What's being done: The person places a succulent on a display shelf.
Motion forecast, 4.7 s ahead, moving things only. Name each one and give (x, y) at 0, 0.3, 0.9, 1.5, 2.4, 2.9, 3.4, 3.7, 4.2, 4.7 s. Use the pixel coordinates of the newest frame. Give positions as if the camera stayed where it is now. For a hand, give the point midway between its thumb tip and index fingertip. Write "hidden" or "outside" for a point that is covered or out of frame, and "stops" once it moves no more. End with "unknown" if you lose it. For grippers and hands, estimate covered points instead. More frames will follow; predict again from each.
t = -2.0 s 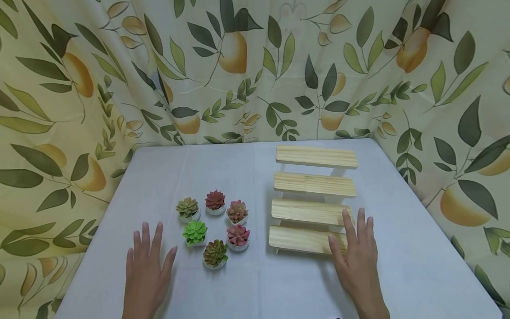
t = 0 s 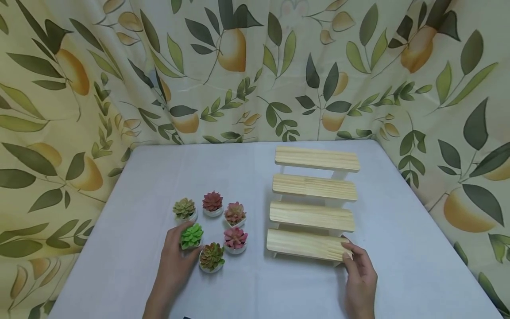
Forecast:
bright green succulent in square white pot: (191, 237) (189, 238) (188, 222) (219, 210) (274, 163) (285, 146) (291, 142) stops
left hand: (208, 233) (208, 233) (204, 217) (235, 207) (291, 162) (302, 145) (307, 142) stops

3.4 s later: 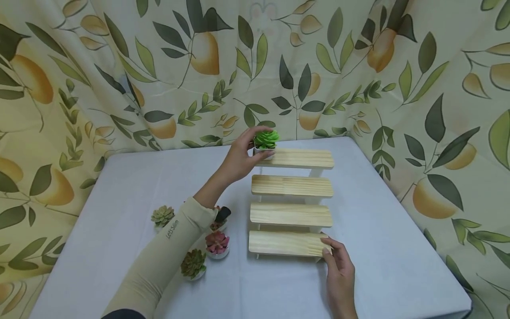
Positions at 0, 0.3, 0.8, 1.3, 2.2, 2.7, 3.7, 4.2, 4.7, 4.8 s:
green-brown succulent in round white pot: (194, 265) (194, 265) (194, 265) (194, 265) (194, 265) (194, 265) (194, 265) (194, 265) (194, 265) (166, 269)
left hand: (282, 142) (283, 143) (284, 143) (284, 143) (257, 160) (243, 182) (218, 203) (205, 237) (198, 259) (197, 259)

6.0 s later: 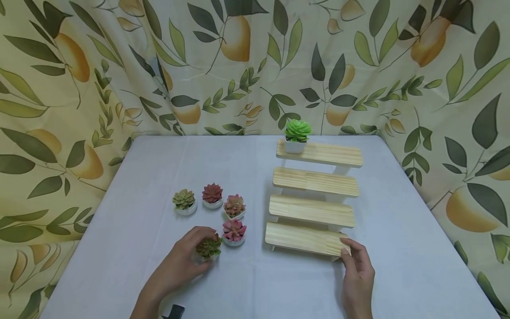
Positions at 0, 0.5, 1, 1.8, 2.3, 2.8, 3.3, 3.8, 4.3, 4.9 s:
green-brown succulent in round white pot: (208, 248) (214, 234) (247, 208) (306, 180) (336, 166) (346, 149) (347, 143) stops
left hand: (225, 251) (229, 233) (259, 209) (316, 179) (350, 168) (361, 151) (362, 145) (362, 143) (362, 143) (366, 141)

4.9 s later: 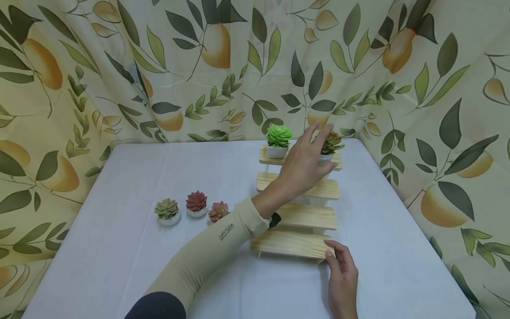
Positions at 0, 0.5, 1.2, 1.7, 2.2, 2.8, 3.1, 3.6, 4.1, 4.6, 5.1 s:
pink succulent in round white pot: (218, 240) (218, 240) (218, 240) (218, 240) (218, 240) (218, 240) (215, 241) (216, 241) (217, 241) (221, 239) (224, 219)
left hand: (343, 144) (353, 157) (307, 186) (282, 201) (250, 225) (232, 238) (232, 242) (232, 240) (233, 239) (235, 237) (237, 216)

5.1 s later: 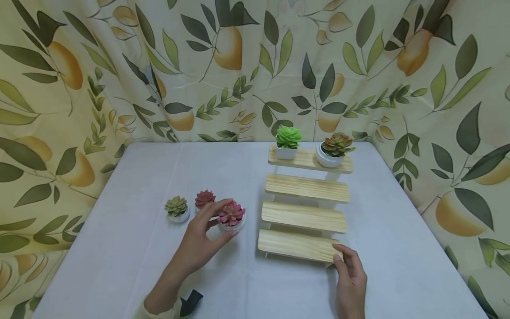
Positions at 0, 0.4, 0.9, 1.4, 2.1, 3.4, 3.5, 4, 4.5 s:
pink succulent in round white pot: (232, 217) (250, 195) (271, 182) (281, 177) stops
left hand: (245, 216) (262, 195) (282, 182) (292, 176) (298, 177) (280, 180) (276, 183) (257, 199) (247, 207)

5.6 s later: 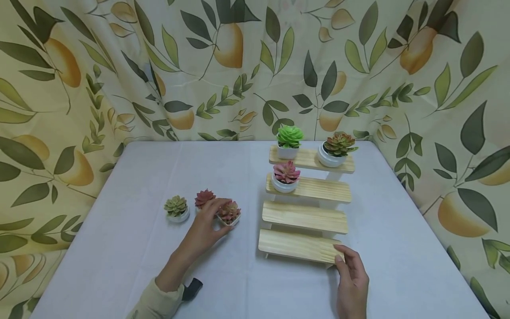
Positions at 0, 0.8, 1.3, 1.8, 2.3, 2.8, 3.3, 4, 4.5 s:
salmon-colored succulent in angular white pot: (229, 214) (228, 213) (233, 210) (250, 207) (284, 208) (314, 200) (335, 191) (337, 183) (337, 183)
left hand: (242, 215) (240, 214) (246, 211) (263, 208) (296, 208) (326, 200) (346, 190) (349, 183) (348, 183)

